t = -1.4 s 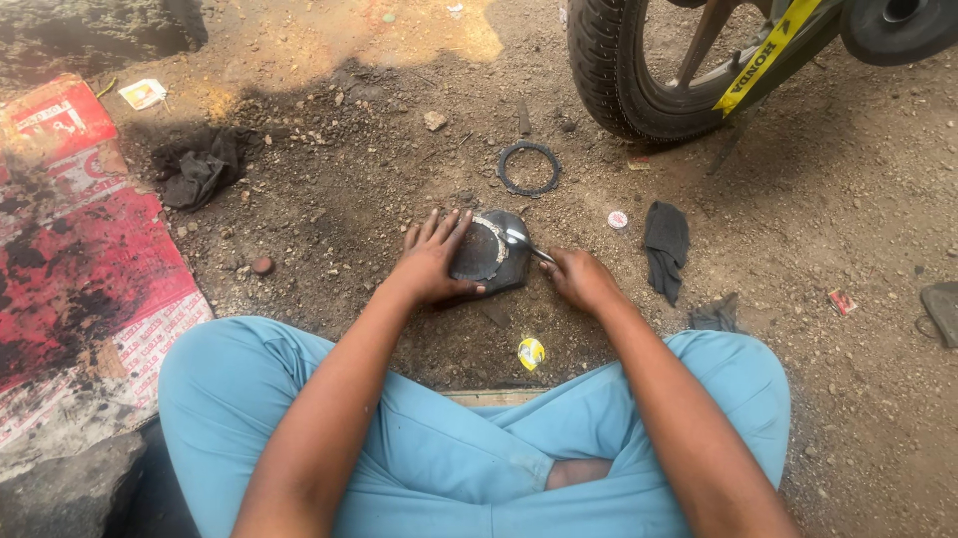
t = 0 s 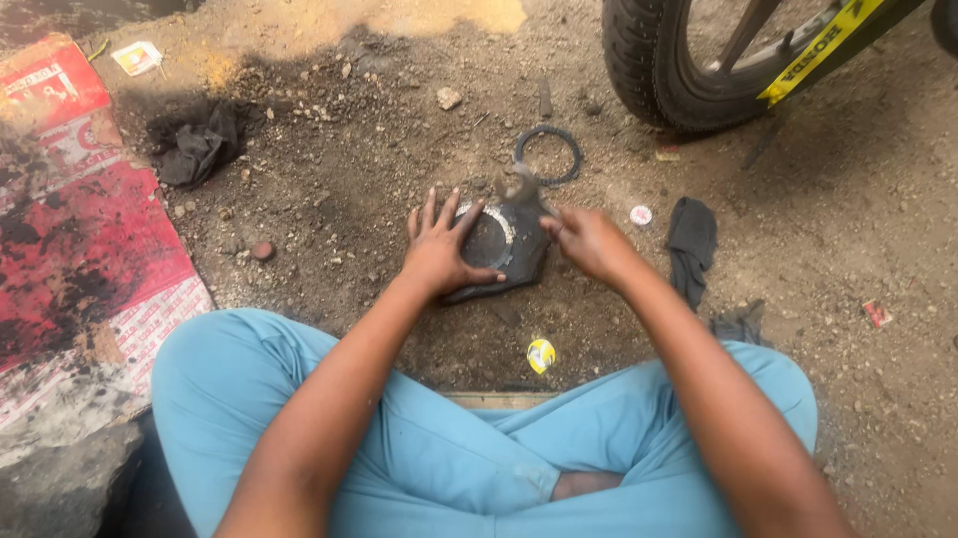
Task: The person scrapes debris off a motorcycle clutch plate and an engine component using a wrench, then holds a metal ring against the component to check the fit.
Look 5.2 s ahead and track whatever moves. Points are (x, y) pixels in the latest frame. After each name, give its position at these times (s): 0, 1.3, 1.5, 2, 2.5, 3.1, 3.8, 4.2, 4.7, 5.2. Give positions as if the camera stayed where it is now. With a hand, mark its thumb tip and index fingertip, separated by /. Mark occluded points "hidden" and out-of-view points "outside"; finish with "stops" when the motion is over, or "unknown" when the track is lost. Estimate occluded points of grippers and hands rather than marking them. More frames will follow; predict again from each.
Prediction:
steel open-ended wrench: (539, 209) (555, 194) (531, 231) (568, 196) (536, 242) (531, 248) (541, 246) (580, 218) (562, 226) (527, 255)
right hand: (547, 225)/(561, 245) (559, 207)/(555, 231) (549, 238)/(555, 248) (569, 207)/(569, 235) (539, 251)/(553, 263) (540, 250)/(554, 269) (539, 258)/(563, 281) (576, 226)/(589, 258) (561, 231)/(586, 255) (534, 259)/(554, 279)

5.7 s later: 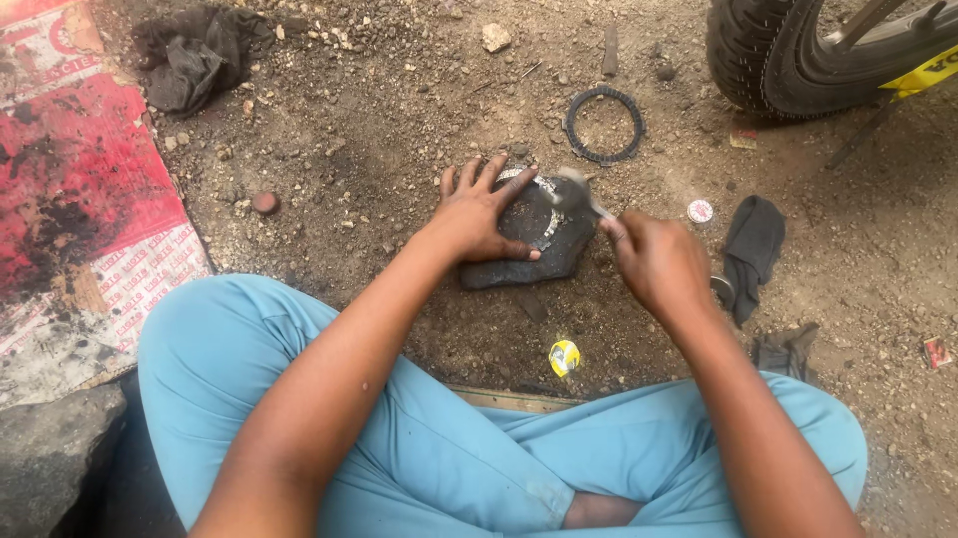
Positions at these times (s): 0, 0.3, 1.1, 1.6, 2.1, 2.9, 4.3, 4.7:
steel open-ended wrench: (596, 208) (586, 236) (580, 239) (661, 162) (590, 232) (588, 249) (617, 211) (592, 228)
left hand: (537, 264)/(535, 170) (535, 263)/(532, 169) (537, 259)/(531, 162) (527, 264)/(526, 163) (526, 267)/(526, 163) (526, 278)/(528, 174) (527, 272)/(530, 165) (533, 267)/(512, 155)
right hand: (606, 227)/(616, 249) (596, 246)/(604, 257) (596, 248)/(605, 270) (667, 179)/(656, 203) (612, 228)/(608, 245) (595, 254)/(611, 270) (621, 229)/(619, 246) (612, 244)/(607, 251)

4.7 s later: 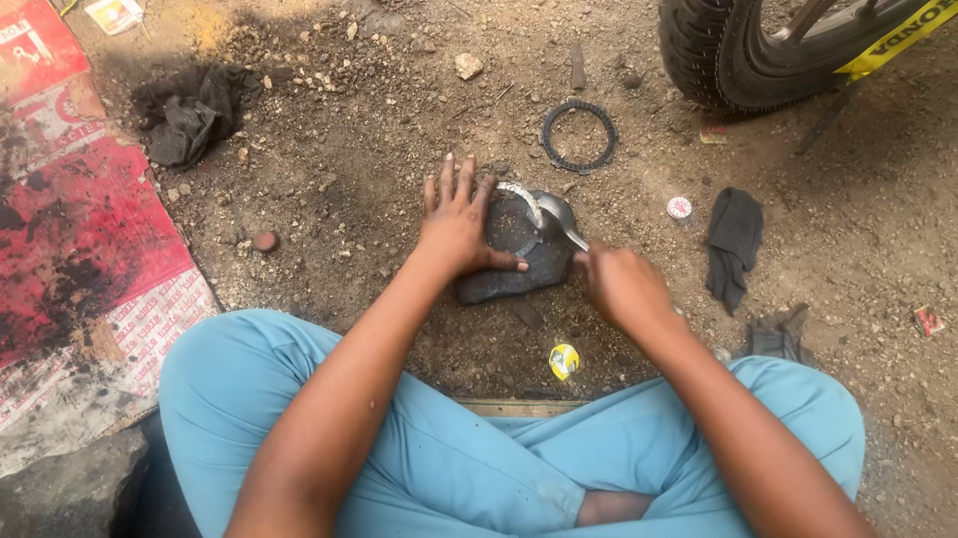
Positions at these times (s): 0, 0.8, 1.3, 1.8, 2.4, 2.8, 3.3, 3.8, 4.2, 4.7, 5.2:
steel open-ended wrench: (573, 236) (565, 253) (574, 225) (620, 193) (606, 183) (624, 184) (557, 255) (573, 222) (594, 191) (557, 260) (574, 244)
right hand: (593, 250)/(590, 256) (584, 267)/(584, 270) (595, 236)/(592, 243) (623, 219)/(618, 229) (611, 202)/(606, 227) (623, 207)/(614, 234) (571, 261)/(578, 282) (591, 236)/(594, 249) (604, 222)/(604, 246) (572, 278)/(578, 283) (598, 261)/(598, 269)

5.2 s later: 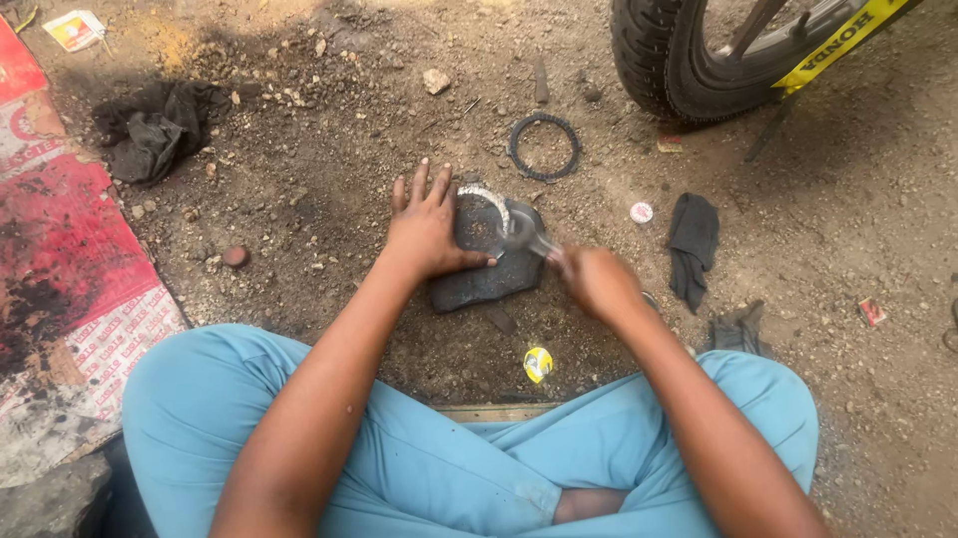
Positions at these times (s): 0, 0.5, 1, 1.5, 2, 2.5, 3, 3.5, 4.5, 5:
steel open-ended wrench: (542, 247) (543, 237) (572, 191) (537, 254) (547, 221) (584, 188) (535, 257) (544, 235) (529, 238) (568, 221)
left hand: (490, 272)/(448, 179) (492, 269)/(447, 175) (493, 268)/(448, 176) (489, 272)/(449, 182) (497, 270)/(453, 175) (494, 274)/(452, 175) (497, 278)/(454, 178) (498, 277)/(456, 176) (497, 271)/(466, 173) (494, 275)/(476, 175)
right hand: (565, 262)/(565, 270) (554, 252)/(564, 266) (566, 220)/(563, 235) (544, 265)/(553, 275) (563, 226)/(563, 250) (582, 217)/(576, 238) (540, 269)/(542, 277) (561, 244)/(569, 257) (539, 249)/(554, 257) (573, 240)/(580, 252)

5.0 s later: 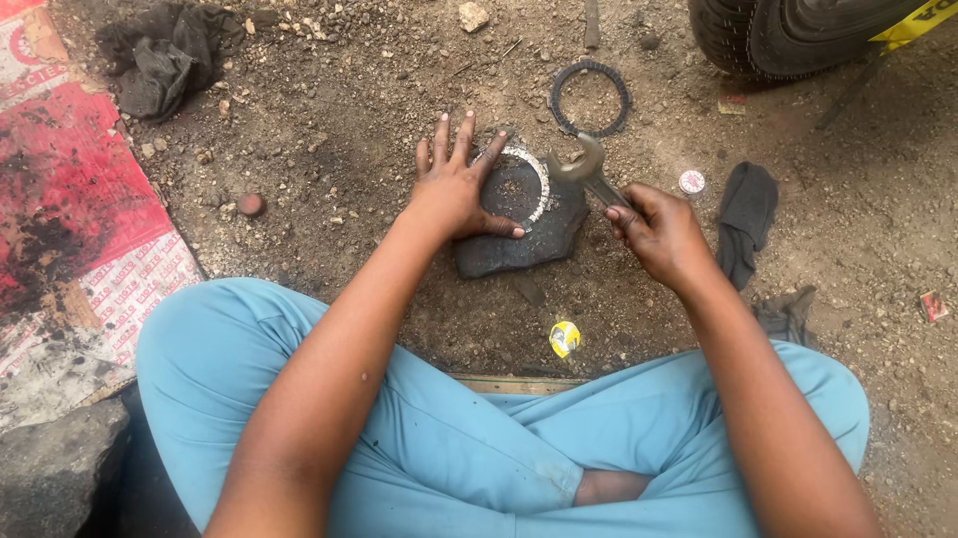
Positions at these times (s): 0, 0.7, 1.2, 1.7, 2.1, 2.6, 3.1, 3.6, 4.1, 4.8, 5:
steel open-ended wrench: (605, 191) (584, 174) (605, 167) (607, 175) (619, 153) (566, 221) (608, 153) (567, 218) (572, 183) (601, 161) (558, 210)
right hand: (608, 214)/(614, 227) (600, 206)/(601, 217) (604, 200)/(606, 224) (611, 195)/(616, 216) (611, 184)/(610, 212) (583, 232)/(588, 245) (603, 184)/(605, 208) (572, 211)/(587, 229) (585, 196)/(597, 214) (605, 193)/(603, 215) (570, 226)/(581, 233)

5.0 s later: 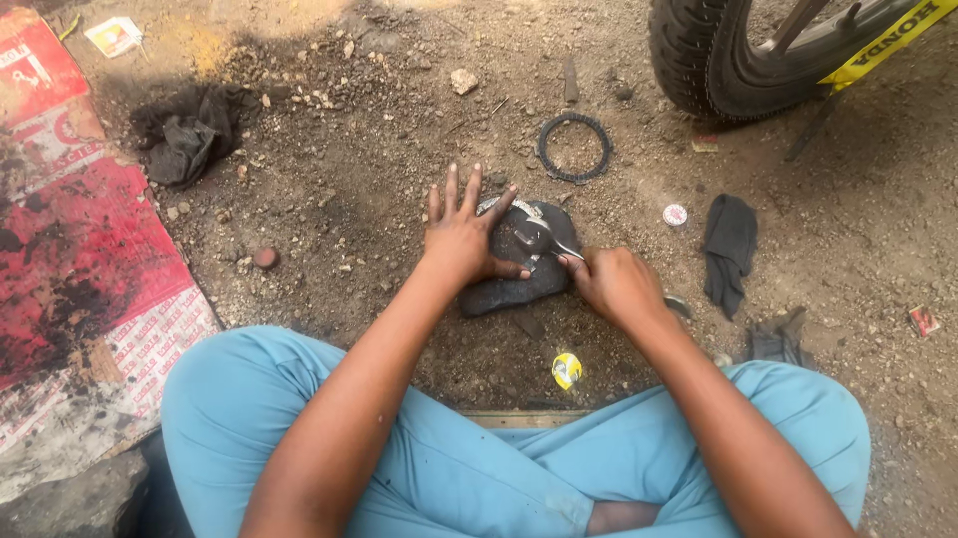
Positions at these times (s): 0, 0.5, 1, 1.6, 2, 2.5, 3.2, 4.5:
steel open-ended wrench: (558, 247) (599, 206) (619, 217) (577, 265) (553, 267) (577, 226) (571, 258) (586, 262)
silvery clutch plate ring: (506, 236) (508, 233) (506, 245) (509, 240) (514, 231) (516, 238) (516, 240) (529, 256)
left hand: (526, 283)/(514, 186) (526, 281)/(513, 185) (509, 296)/(518, 190) (493, 286)/(518, 187) (492, 281)/(516, 187) (490, 280)/(512, 180) (495, 284)/(515, 178) (536, 303)/(498, 204)
right hand: (570, 261)/(582, 267) (598, 233)/(598, 258) (619, 236)/(629, 246) (593, 263)/(596, 262) (569, 275)/(572, 275) (596, 245)/(600, 257) (579, 270)/(593, 292) (591, 275)/(600, 283)

